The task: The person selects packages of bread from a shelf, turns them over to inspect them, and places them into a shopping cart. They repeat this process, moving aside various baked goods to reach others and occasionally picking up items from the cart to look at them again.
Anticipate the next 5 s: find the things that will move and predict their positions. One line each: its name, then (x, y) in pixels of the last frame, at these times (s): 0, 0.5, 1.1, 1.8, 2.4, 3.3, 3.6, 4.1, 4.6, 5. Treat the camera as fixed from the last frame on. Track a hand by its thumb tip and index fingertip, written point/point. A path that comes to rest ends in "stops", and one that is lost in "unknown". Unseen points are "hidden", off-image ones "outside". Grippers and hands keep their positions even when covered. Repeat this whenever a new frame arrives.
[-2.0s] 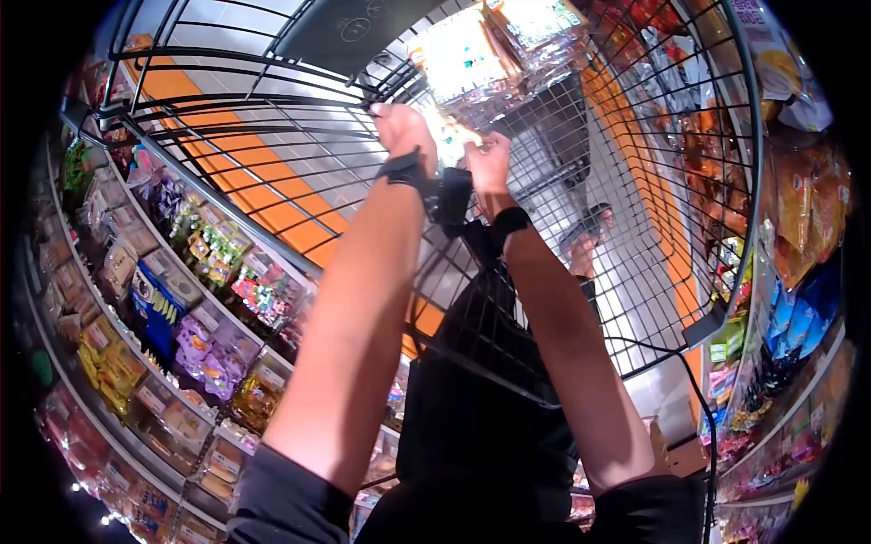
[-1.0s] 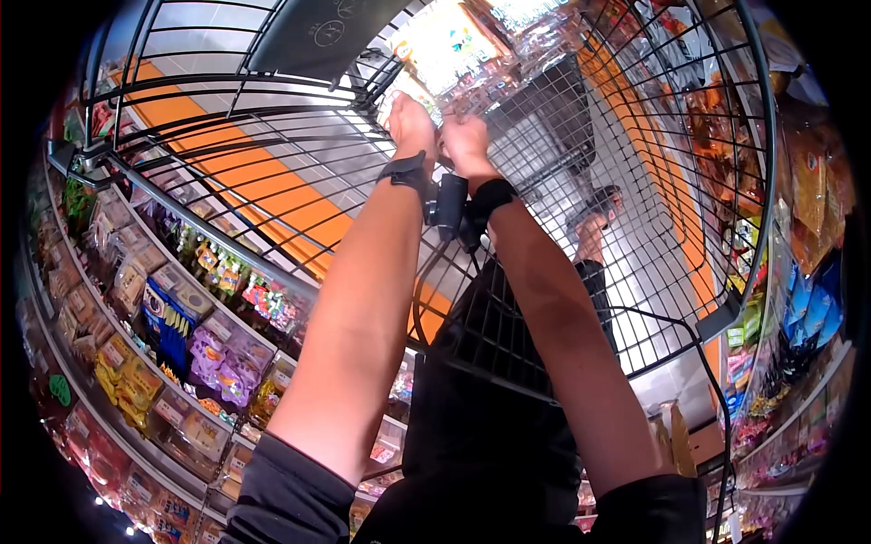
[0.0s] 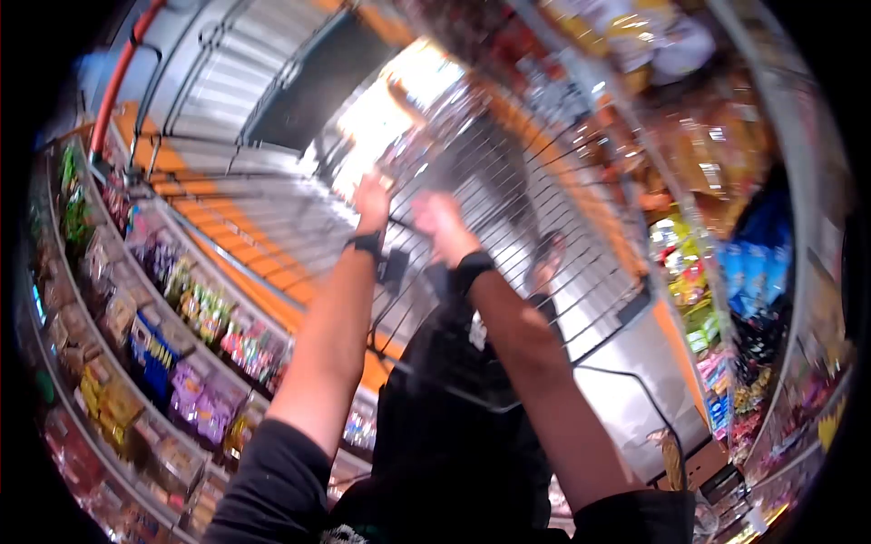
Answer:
left hand: (379, 181)/(378, 175) (509, 135)/(503, 115) unknown
right hand: (428, 194)/(417, 199) (566, 170)/(544, 163) unknown

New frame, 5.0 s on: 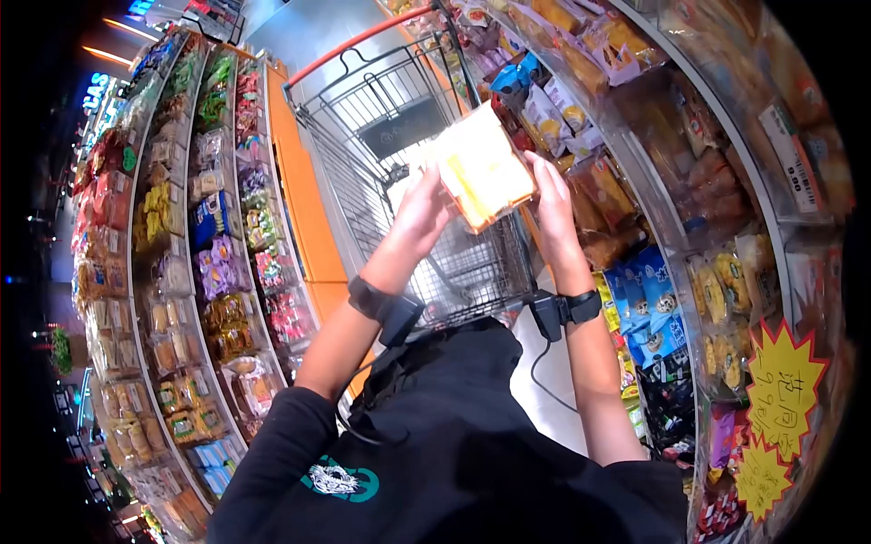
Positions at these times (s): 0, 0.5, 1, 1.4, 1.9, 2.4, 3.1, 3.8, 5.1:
cream packet of butter bread: (480, 167) (454, 203) (417, 196) (404, 197) (402, 198) (407, 198) (394, 186) stops
left hand: (431, 158)/(456, 156) (398, 189)/(414, 189) (383, 182)/(391, 184) (368, 174)/(380, 177) (366, 176)/(378, 179) (366, 178)/(379, 181) (367, 175)/(379, 180) (443, 184)/(446, 185) (633, 151)/(620, 143)
right hand: (540, 161)/(524, 153) (470, 171)/(477, 171) (397, 196)/(400, 189) (393, 194)/(397, 192) (404, 194)/(407, 196) (411, 202)/(413, 204) (407, 208)/(407, 213) (550, 191)/(555, 181) (698, 134)/(714, 121)

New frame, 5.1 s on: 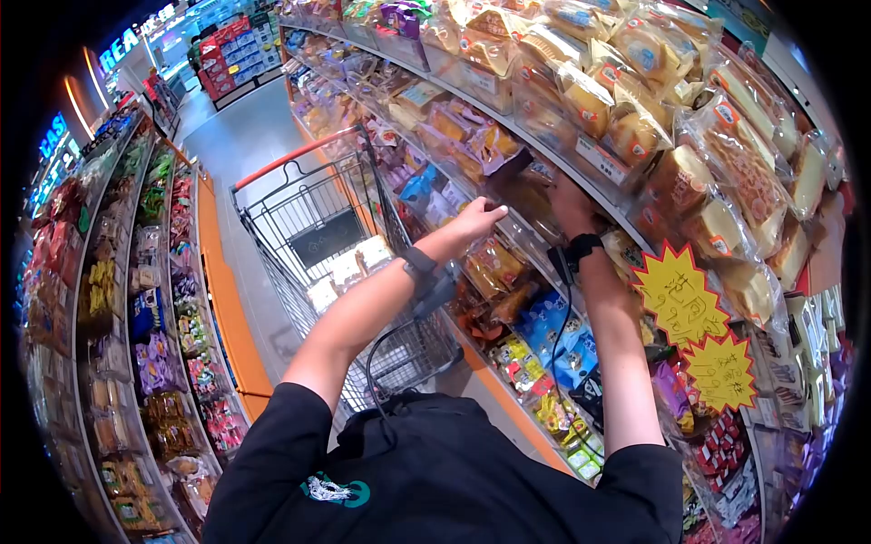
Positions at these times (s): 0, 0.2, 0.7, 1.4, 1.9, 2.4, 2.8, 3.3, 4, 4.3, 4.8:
cream packet of butter bread: hidden hidden hidden (475, 209) (387, 269) (385, 272) (383, 275) (423, 278) (396, 280) (391, 270) (325, 282)
cream packet of butter bread: (536, 184) (539, 184) (536, 186) (536, 212) (445, 275) (397, 282) (432, 299) (483, 295) (477, 284) (453, 278) (396, 276)
cream packet of butter bread: (506, 170) (505, 174) (513, 161) (527, 187) (536, 204) stops
left hand: (507, 208)/(499, 209) (509, 191)/(504, 193) (512, 158)/(517, 150) (494, 183)/(511, 207) (417, 268)/(433, 268) (362, 275)/(380, 264) (391, 270)/(408, 274) (408, 269)/(422, 276) (387, 281)/(414, 291) (371, 270)/(392, 274) (323, 283)/(326, 283)
right hand: (553, 186)/(564, 173) (548, 194)/(561, 183) (538, 210)/(552, 184) (525, 236)/(542, 206) (431, 313)/(430, 269) (379, 291)/(415, 277) (421, 305)/(443, 297) (485, 305)/(491, 293) (513, 273)/(489, 271) (478, 269)/(455, 269) (392, 271)/(405, 269)

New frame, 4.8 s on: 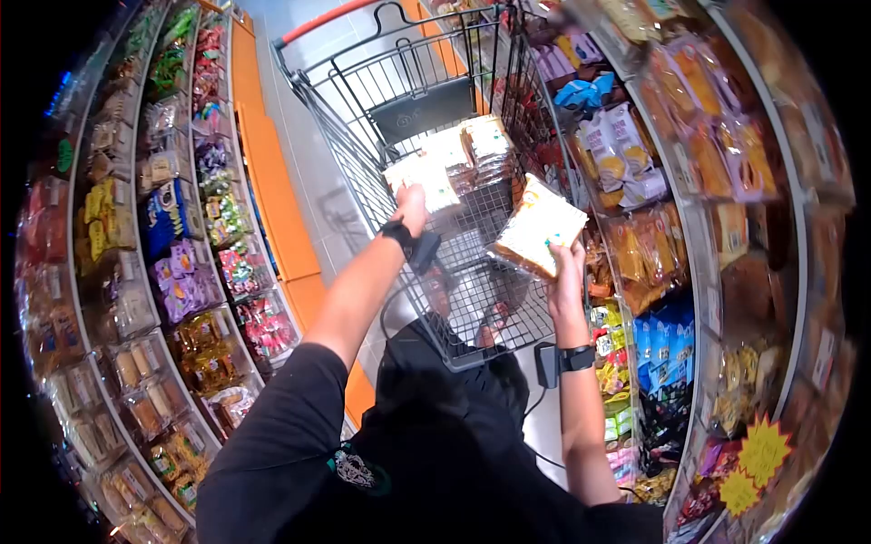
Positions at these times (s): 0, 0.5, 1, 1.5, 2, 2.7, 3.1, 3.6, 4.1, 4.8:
cream packet of butter bread: (421, 184) (401, 166) stops
cream packet of butter bread: (540, 226) (503, 214) (434, 153) (445, 151) stops
cream packet of butter bread: hidden hidden hidden hidden hidden hidden hidden (746, 289) (720, 295) (508, 195)
left hand: (415, 182)/(417, 179) (393, 163)/(390, 162) (387, 164)/(390, 162) (399, 154)/(405, 162) (429, 152)/(425, 154) (598, 217)/(597, 213) (578, 216)/(575, 215) (601, 242)/(601, 241) (706, 266)/(708, 270) (469, 179)/(482, 172)
right hand: (555, 245)/(563, 233) (510, 217)/(523, 207) (434, 155)/(442, 152) (478, 174)/(480, 175) (730, 296)/(736, 290) (775, 255)/(797, 245) (780, 256)/(796, 260) (763, 290)/(774, 288) (673, 315)/(691, 305) (542, 237)/(563, 224)

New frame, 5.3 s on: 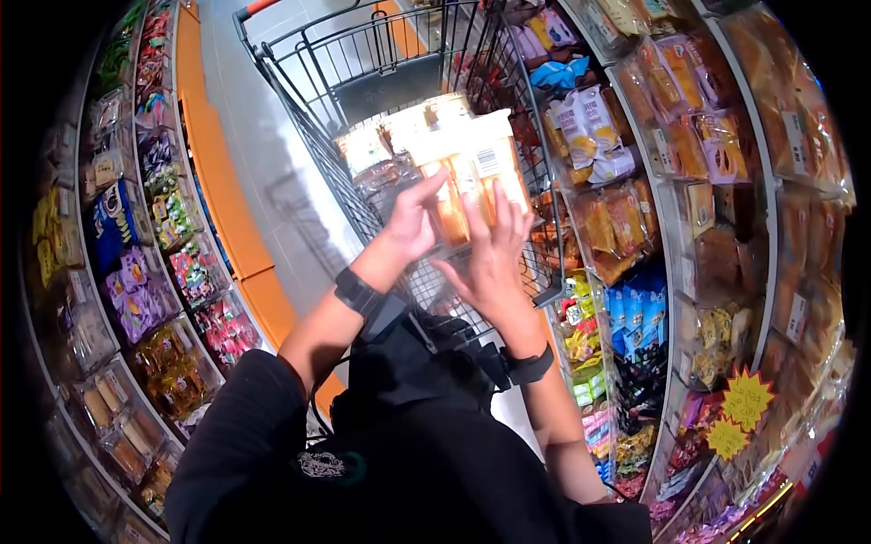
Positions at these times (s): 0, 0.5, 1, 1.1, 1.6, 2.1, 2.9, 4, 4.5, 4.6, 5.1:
cream packet of butter bread: (472, 177) (484, 170) (431, 207) (420, 207) (385, 211) (379, 200) stops
cream packet of butter bread: hidden hidden hidden hidden hidden hidden hidden (712, 271) (651, 286) (620, 256) (426, 203)
left hand: (442, 163)/(473, 163) (428, 173)/(437, 168) (421, 189)/(416, 190) (409, 192)/(406, 191) (391, 189)/(386, 197) (550, 195)/(553, 198) (740, 248)/(726, 237) (695, 284)/(702, 310) (649, 283)/(663, 305) (622, 247)/(652, 276) (429, 205)/(419, 208)
right hand: (445, 257)/(466, 201) (511, 203)/(512, 190) (452, 216)/(449, 214) (439, 212)/(437, 213) (405, 218)/(407, 219) (543, 231)/(542, 228) (753, 260)/(760, 253) (717, 294)/(711, 255) (702, 286)/(698, 244) (680, 248)/(667, 197) (447, 206)/(447, 201)

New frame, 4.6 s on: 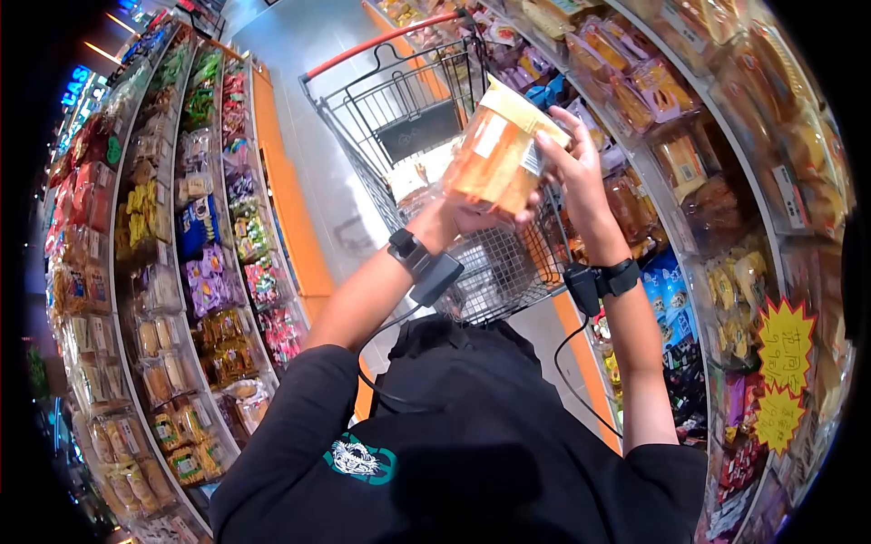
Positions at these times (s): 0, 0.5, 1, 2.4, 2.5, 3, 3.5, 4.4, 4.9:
cream packet of butter bread: (504, 152) (447, 210) (433, 213) hidden hidden hidden hidden (433, 208) (433, 208)
cream packet of butter bread: (682, 163) (682, 163) hidden (687, 163) (698, 167) (713, 197) (633, 125) (462, 144) (446, 208)
left hand: (497, 142)/(544, 164) (445, 210)/(441, 217) (436, 215)/(430, 224) (669, 172)/(665, 172) (673, 170)/(666, 166) (697, 183)/(682, 140) (603, 95)/(605, 73) (429, 127)/(456, 133) (443, 187)/(439, 185)
right hand: (548, 130)/(549, 114) (459, 210)/(463, 210) (439, 225)/(449, 217) (689, 184)/(696, 181) (708, 181)/(710, 180) (695, 213)/(699, 212) (683, 154)/(662, 137) (477, 163)/(510, 143) (450, 215)/(451, 215)

